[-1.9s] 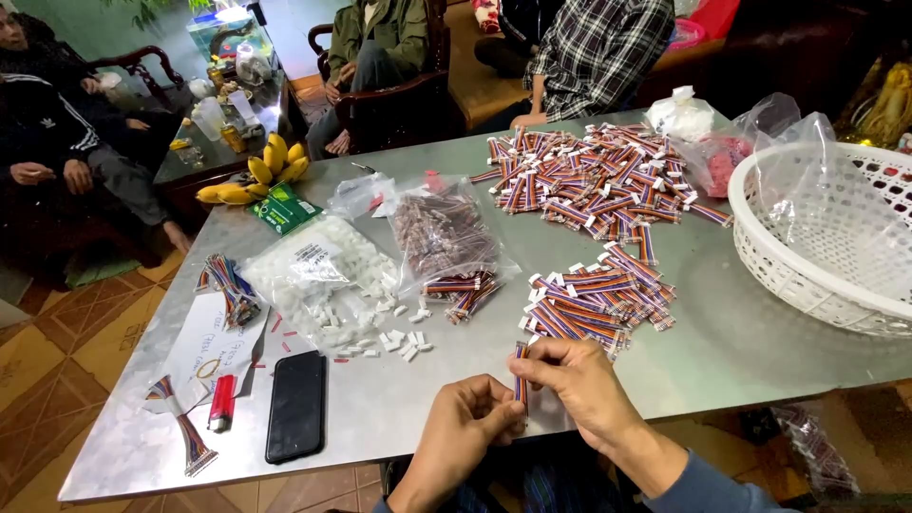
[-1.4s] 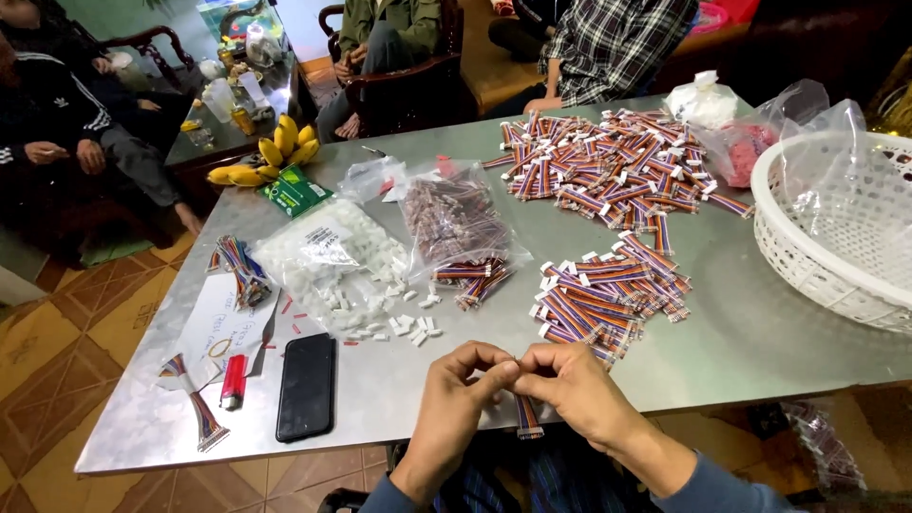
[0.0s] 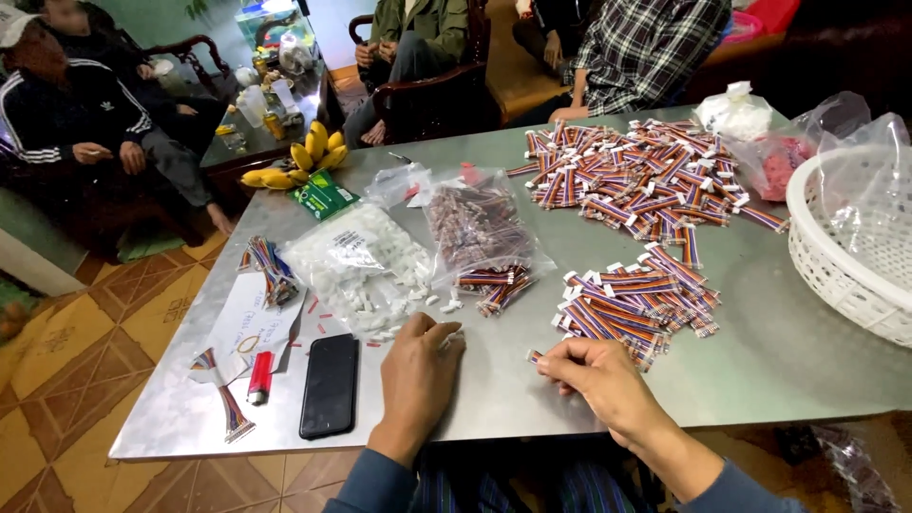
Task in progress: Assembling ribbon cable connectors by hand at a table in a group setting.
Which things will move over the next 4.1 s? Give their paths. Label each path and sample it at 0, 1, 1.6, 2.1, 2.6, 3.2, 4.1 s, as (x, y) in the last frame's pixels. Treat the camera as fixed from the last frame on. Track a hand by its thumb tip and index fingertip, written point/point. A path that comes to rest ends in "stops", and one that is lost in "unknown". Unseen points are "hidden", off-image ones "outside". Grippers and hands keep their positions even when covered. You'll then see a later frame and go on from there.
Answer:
left hand: (458, 340)/(458, 326) (517, 352)/(524, 344) (520, 354)/(526, 346) (527, 359)/(534, 352) (532, 372)/(537, 358) (530, 368)/(535, 363) (523, 371)/(532, 368)

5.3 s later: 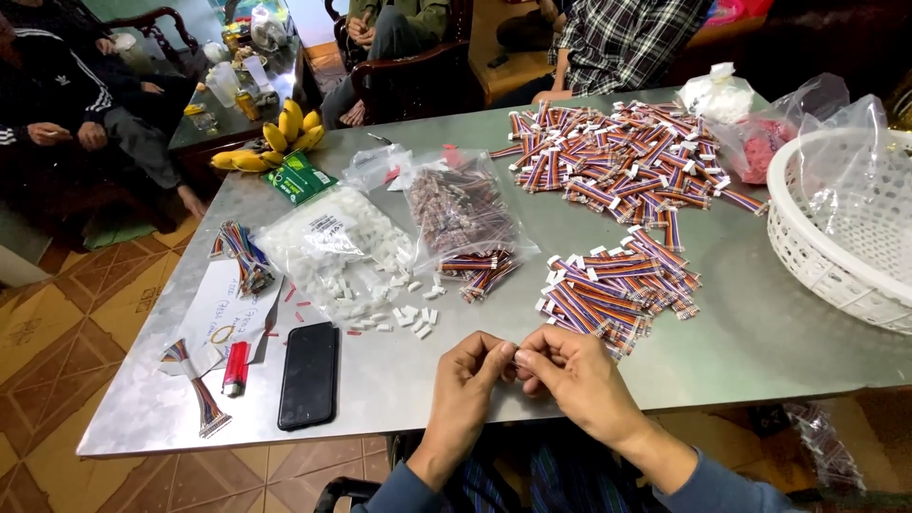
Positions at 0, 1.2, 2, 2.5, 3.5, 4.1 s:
multicolored ribbon cable: (523, 361) (523, 355) (546, 342) (577, 330) (587, 342) (587, 342)
multicolored ribbon cable: hidden hidden hidden (498, 306) (486, 329) (488, 316)
small white plastic connector: (514, 355) (510, 349) (523, 328) (555, 325) stops
left hand: (513, 343)/(515, 362) (506, 336)/(505, 361) (447, 283)/(457, 291) (493, 331)/(502, 326) (496, 348)/(488, 344) (496, 334)/(489, 330)
right hand: (516, 355)/(517, 370) (512, 356)/(521, 374) (532, 336)/(538, 353) (571, 320)/(575, 330) (559, 296)/(594, 244) (681, 215)/(672, 226)

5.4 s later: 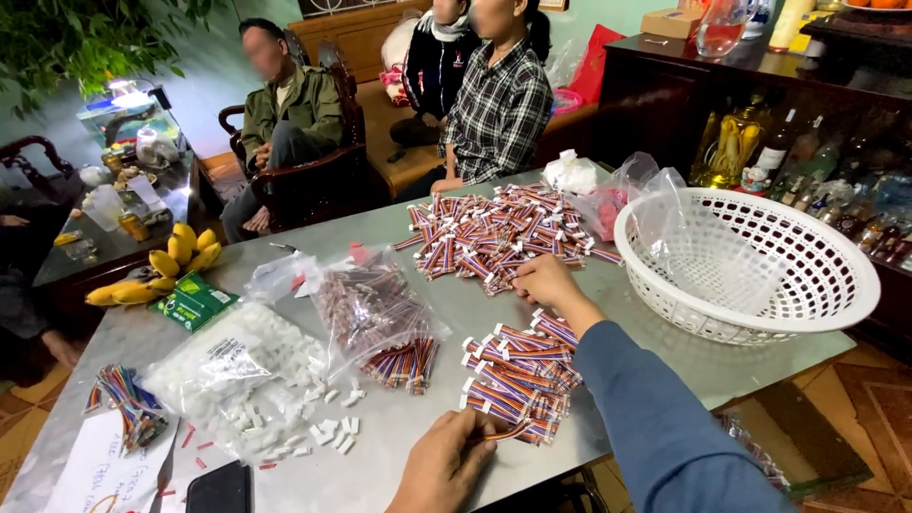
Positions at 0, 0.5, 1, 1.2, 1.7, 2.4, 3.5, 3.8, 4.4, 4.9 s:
multicolored ribbon cable: (502, 433) (525, 411) (481, 371) (455, 413) (467, 459) (452, 468) (458, 487) outside (449, 484) (455, 452)
small pile of ribbon cables: (523, 370) (546, 367) (566, 352) (584, 349) (583, 366) stops
left hand: (488, 447)/(489, 440) (514, 420)/(508, 421) (486, 387)/(485, 388) (454, 433)/(456, 428) (471, 505)/(444, 496) (443, 496)/(449, 492) (435, 478)/(439, 473) (439, 478)/(435, 488) (426, 460)/(427, 478) (374, 460)/(358, 448)
right hand: (516, 284)/(514, 280) (552, 343)/(546, 321) (515, 381)/(516, 329) (537, 378)/(534, 327) (445, 456)/(448, 463) (439, 460)/(435, 457) (441, 471)/(466, 487) (433, 499)/(443, 512) (431, 485)/(435, 493) (448, 451)/(453, 467)

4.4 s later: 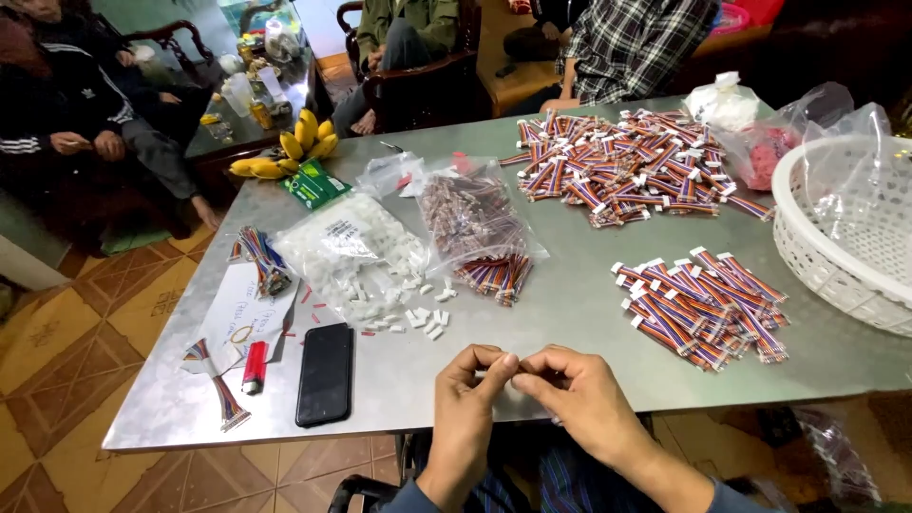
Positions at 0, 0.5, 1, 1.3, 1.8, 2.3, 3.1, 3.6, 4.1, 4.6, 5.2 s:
multicolored ribbon cable: (533, 382) (540, 358) (534, 353) (535, 354) (536, 354) (536, 355) stops
left hand: (516, 355)/(514, 371) (461, 346)/(448, 333) (492, 361)/(491, 357) (521, 360)/(514, 350) (501, 341)/(511, 329) (507, 342)/(514, 338) (513, 348)/(522, 342) (512, 355)/(520, 345) (521, 363)/(524, 348) (517, 357)/(521, 346) (515, 358)/(519, 350)
right hand: (514, 379)/(516, 387) (533, 356)/(535, 370) (524, 351)/(524, 363) (527, 351)/(527, 366) (527, 354)/(523, 367) (528, 355)/(524, 370) (529, 358)/(537, 381) (529, 361)/(535, 378) (530, 362)/(537, 379) (528, 358)/(533, 372) (523, 364)/(530, 377)

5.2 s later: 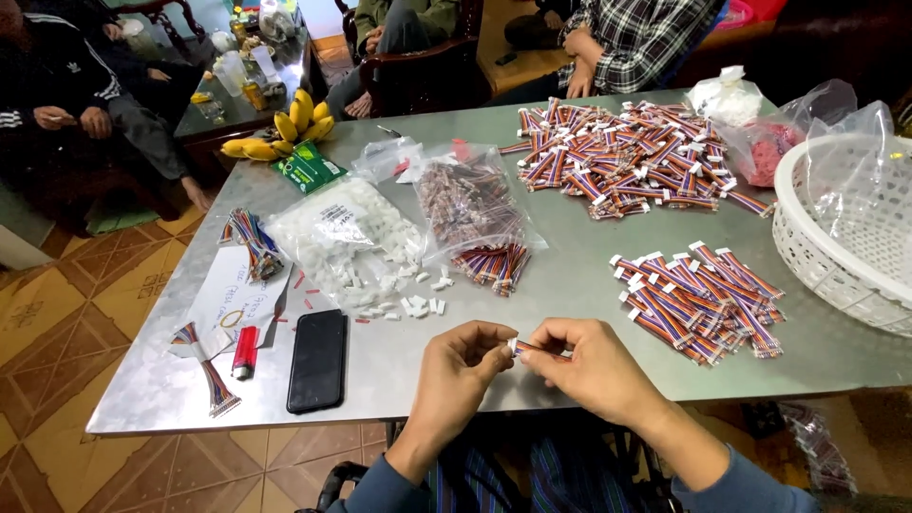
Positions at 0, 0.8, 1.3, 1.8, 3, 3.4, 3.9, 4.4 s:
multicolored ribbon cable: (537, 351) (532, 351) (537, 353) (529, 353) (538, 351) (586, 347) (587, 348) hidden
multicolored ribbon cable: hidden hidden hidden hidden hidden hidden (510, 299) (524, 339)
small white plastic connector: (513, 345) (509, 341) (516, 344) (520, 346) (522, 342) (563, 311) (564, 313) hidden
left hand: (513, 347)/(517, 340) (502, 334)/(515, 332) (512, 338)/(517, 349) (518, 343)/(521, 358) (517, 337)/(520, 357) (515, 272)/(504, 274) (503, 306)/(488, 290) (521, 357)/(502, 340)
right hand: (521, 354)/(528, 367) (517, 353)/(519, 363) (518, 348)/(513, 363) (520, 350)/(520, 365) (521, 353)/(525, 373) (560, 321)/(563, 340) (559, 321)/(558, 337) (572, 322)/(578, 323)

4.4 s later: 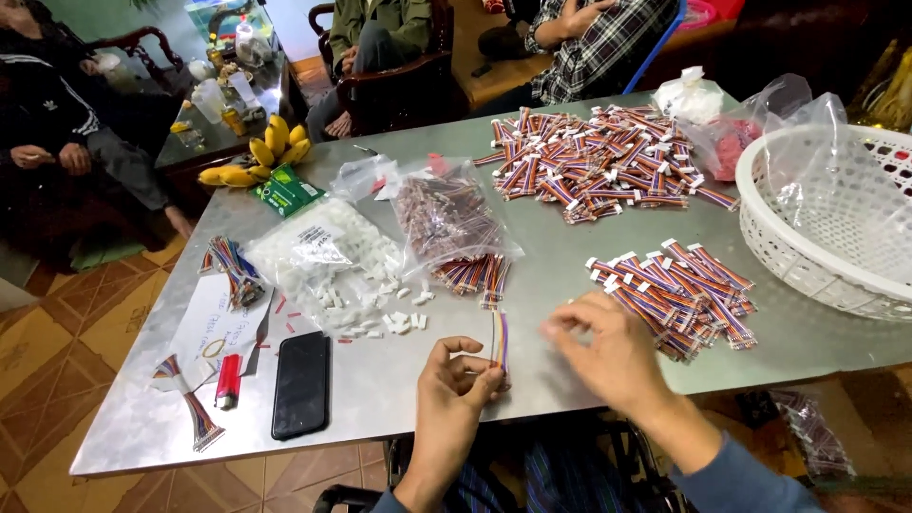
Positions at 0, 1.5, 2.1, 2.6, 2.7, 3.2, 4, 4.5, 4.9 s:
multicolored ribbon cable: (500, 349) (511, 350) (522, 358) (519, 356) (522, 355) (510, 389) (514, 394) (507, 368) (505, 366)
left hand: (498, 368)/(479, 352) (510, 372)/(507, 384) (524, 388)/(526, 395) (521, 385)/(518, 398) (524, 386)/(521, 400) (507, 362)/(501, 368) (499, 359)/(491, 374) (492, 352)/(489, 361) (493, 355)/(485, 362)
right hand: (546, 329)/(552, 330) (502, 360)/(506, 372) (515, 350)/(523, 365) (508, 354)/(525, 368) (512, 349)/(531, 362) (503, 382)/(514, 392) (496, 377)/(511, 395) (497, 367)/(495, 373) (493, 369)/(499, 384)

